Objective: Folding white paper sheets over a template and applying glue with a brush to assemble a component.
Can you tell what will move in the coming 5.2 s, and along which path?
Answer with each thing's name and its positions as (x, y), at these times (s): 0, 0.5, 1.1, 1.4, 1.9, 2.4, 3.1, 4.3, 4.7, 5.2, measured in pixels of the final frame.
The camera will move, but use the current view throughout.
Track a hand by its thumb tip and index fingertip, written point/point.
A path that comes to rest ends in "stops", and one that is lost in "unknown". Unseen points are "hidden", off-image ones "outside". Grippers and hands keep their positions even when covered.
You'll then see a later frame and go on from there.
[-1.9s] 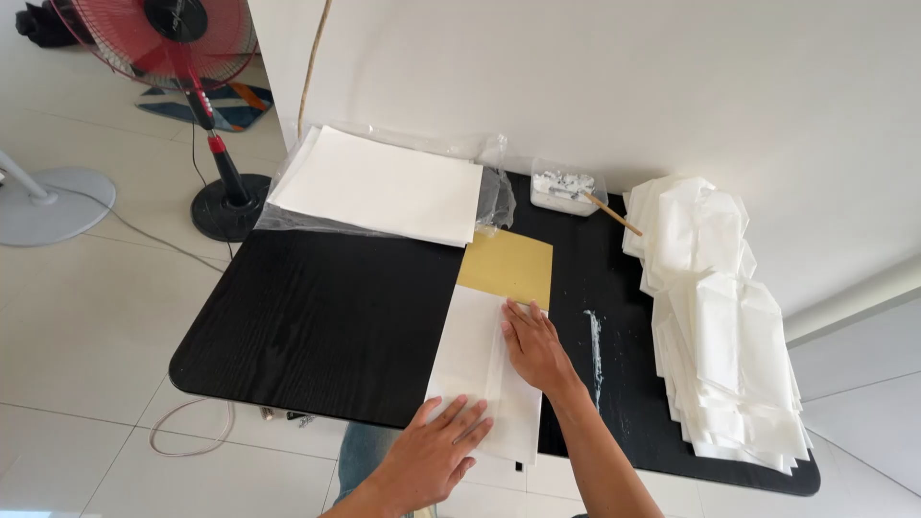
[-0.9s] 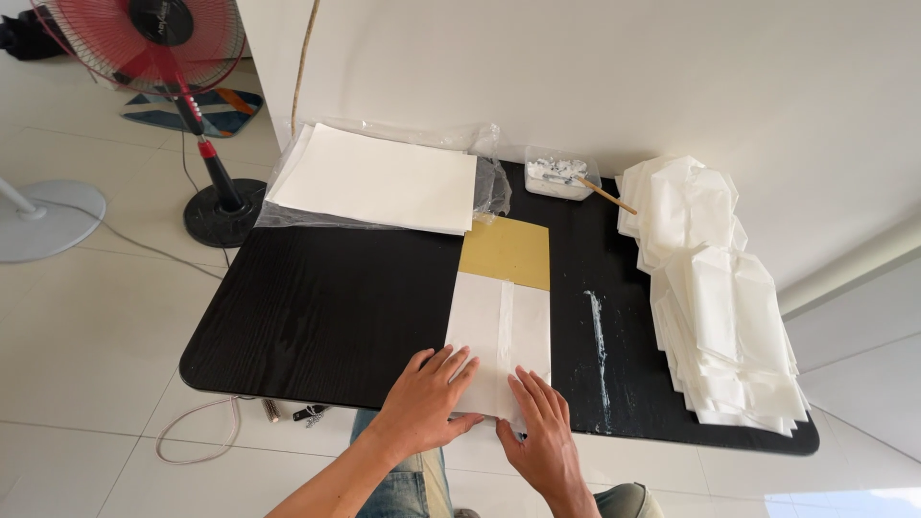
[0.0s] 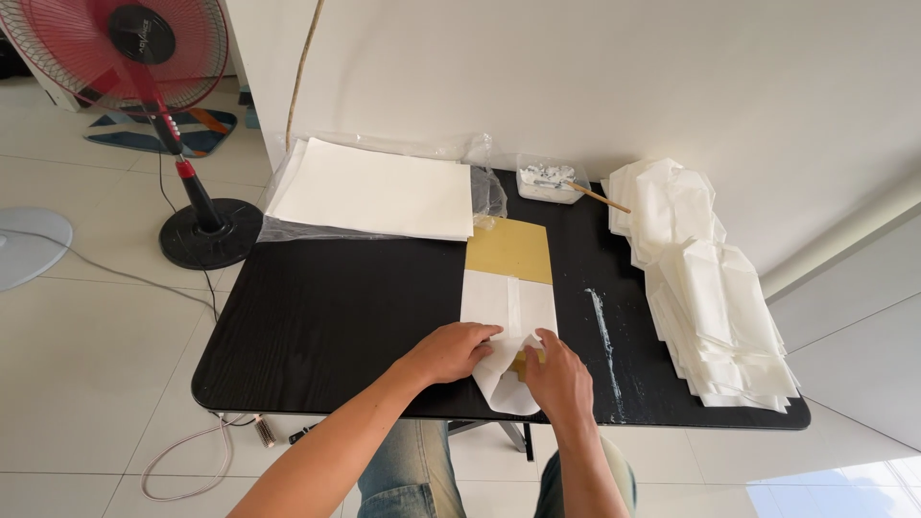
folded white paper sheet: (508, 338) (505, 328) (506, 319) (508, 318) (509, 320) (506, 317) (506, 312) (512, 324) stops
left hand: (488, 347)/(499, 330) (490, 326)/(491, 310) (496, 318)/(489, 302) (500, 323)/(491, 306) (506, 305)/(504, 304) (501, 303)/(504, 297) (497, 321)/(496, 319) (494, 332)/(497, 295) (492, 324)/(495, 314) (501, 335)/(500, 324)
right hand: (530, 352)/(536, 335) (537, 347)/(540, 325) (535, 326)/(533, 315) (533, 321)/(533, 316) (518, 318)/(531, 315) (518, 302)/(519, 294) (512, 299)/(530, 298) (537, 340)/(532, 335) (536, 335)/(539, 315) (535, 341)/(533, 319)

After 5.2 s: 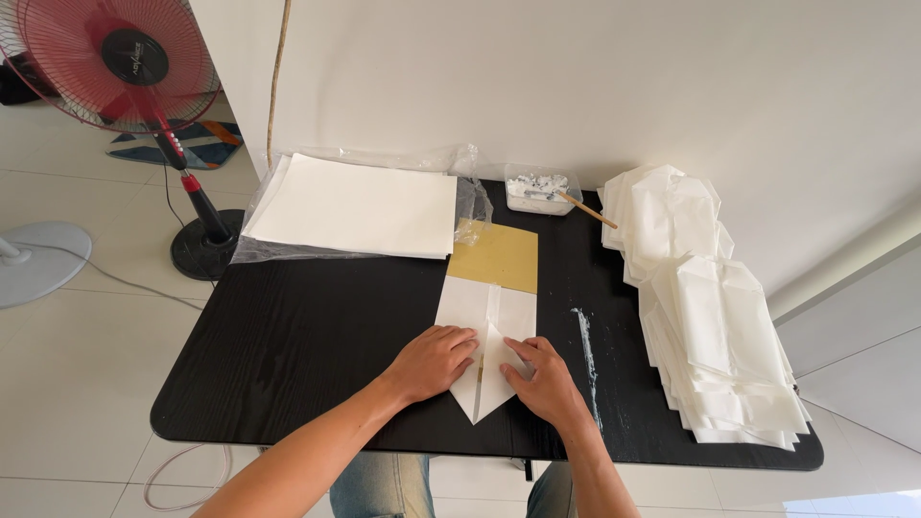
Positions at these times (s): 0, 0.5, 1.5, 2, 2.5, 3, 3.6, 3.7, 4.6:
left hand: (473, 360)/(474, 348) (473, 368)/(487, 333) (473, 361)/(488, 349) (474, 365)/(497, 322) (484, 364)/(487, 334) (484, 362)/(492, 320) (482, 370)/(489, 313) (482, 375)/(489, 314) (469, 426)/(486, 319)
right hand: (507, 369)/(507, 344) (494, 375)/(496, 340) (500, 384)/(501, 340) (494, 391)/(501, 337) (494, 394)/(500, 337) (493, 393)/(499, 330) (482, 404)/(494, 333) (478, 406)/(495, 333) (464, 427)/(495, 326)

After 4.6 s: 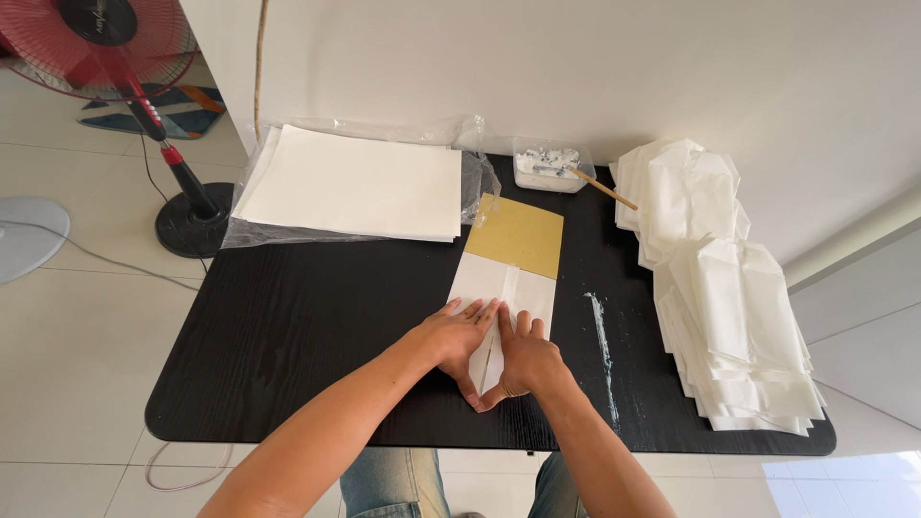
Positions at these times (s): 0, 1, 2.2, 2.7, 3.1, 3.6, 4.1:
folded white paper sheet: (497, 325) (494, 325) (496, 325) (495, 325) (495, 323) (496, 321) (483, 366)
yellow cardboard template: (515, 236) (515, 236) (515, 236) (515, 236) (515, 236) (512, 233) (492, 258)
left hand: (481, 419)/(495, 304) (478, 320)/(478, 314) (486, 336)/(482, 329) (495, 345)/(490, 336) (496, 343)/(492, 336) (482, 361)/(498, 341) (458, 437)/(484, 400)
right hand: (473, 417)/(503, 311) (506, 331)/(512, 324) (493, 355)/(510, 340) (490, 355)/(512, 334) (490, 353)/(509, 325) (485, 375)/(494, 339) (496, 448)/(484, 393)

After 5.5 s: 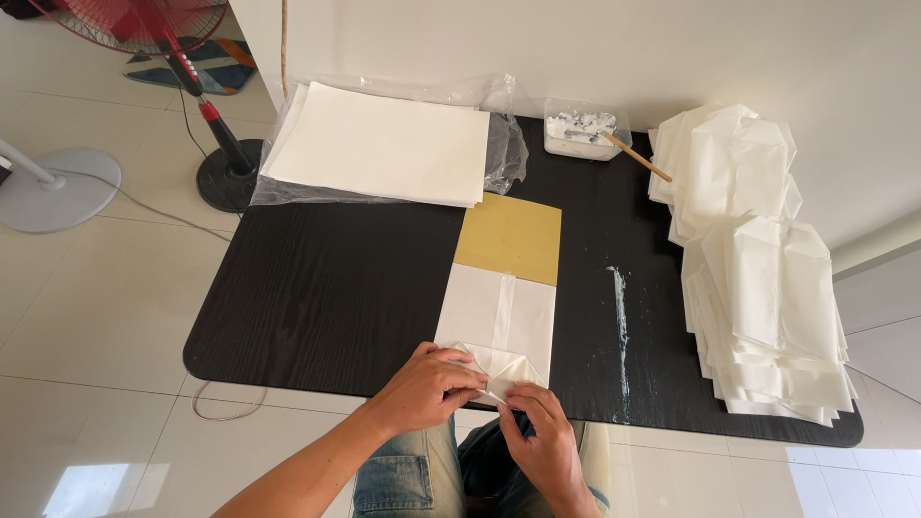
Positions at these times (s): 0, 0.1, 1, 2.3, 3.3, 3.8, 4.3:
folded white paper sheet: (494, 334) (494, 333) (508, 325) (514, 321) (510, 329) stops
wooden glue brush: (638, 157) (638, 157) (638, 157) (667, 133) (713, 322) (639, 344) (641, 338)
left hand: (479, 397)/(487, 387) (482, 390)/(484, 386) (502, 369)/(496, 333) (503, 361)/(512, 326) (499, 333)/(500, 326) (496, 331)/(502, 323) (494, 329)/(504, 314)
right hand: (502, 408)/(505, 403) (501, 402)/(504, 394) (523, 312)/(542, 322) (725, 149)/(710, 141) (860, 309)/(803, 326) (740, 332)/(716, 347) (748, 337)/(718, 349)

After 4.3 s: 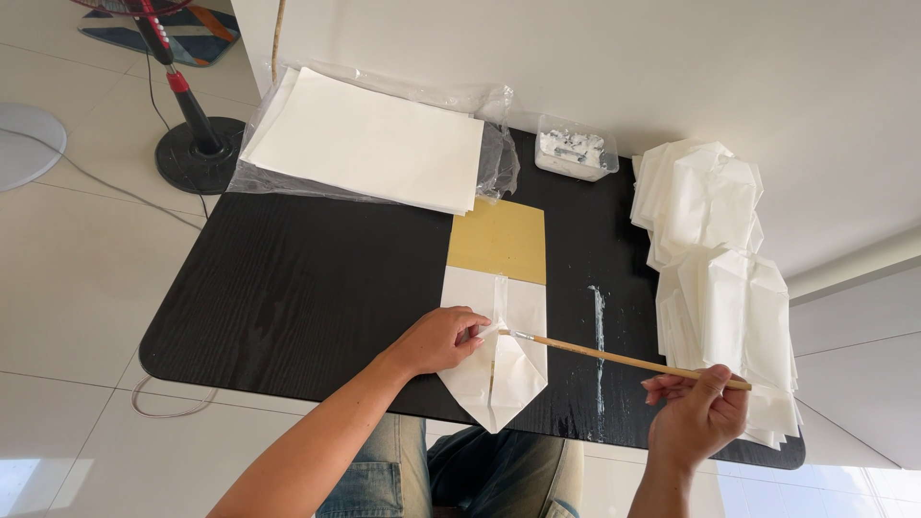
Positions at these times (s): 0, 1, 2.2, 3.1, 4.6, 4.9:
wooden glue brush: (623, 358) (615, 358) (626, 376) (635, 384) (615, 382) (640, 389)
right hand: (728, 365)/(699, 374) (710, 367)/(685, 374) (715, 396)/(691, 397) (725, 407)/(701, 413) (701, 399)/(678, 401) (735, 415)/(716, 415)

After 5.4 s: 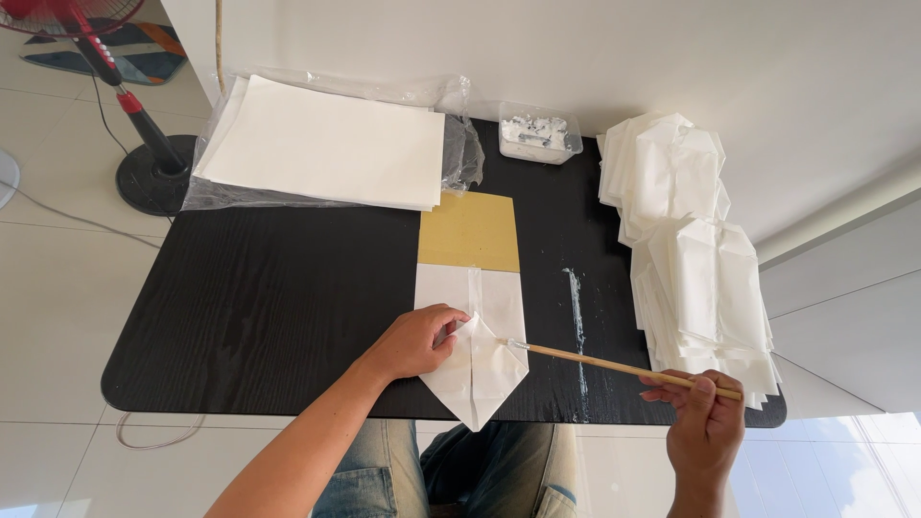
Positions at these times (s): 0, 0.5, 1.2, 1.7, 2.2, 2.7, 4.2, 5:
wooden glue brush: (619, 367) (589, 355) (592, 352) (605, 361) (629, 373) (597, 345) (582, 321) (585, 329)
left hand: (455, 340)/(468, 323) (456, 338)/(462, 328) (457, 337)/(462, 329) (457, 338)/(463, 329) (457, 338)/(462, 331) (456, 338)/(458, 333) (459, 361)/(464, 295) (459, 360)/(462, 291)
right hand: (709, 378)/(691, 382) (678, 363)/(654, 370) (679, 363)/(662, 367) (696, 374)/(668, 383) (723, 388)/(703, 395) (688, 348)/(672, 354) (654, 292)/(641, 314) (664, 302)/(650, 325)

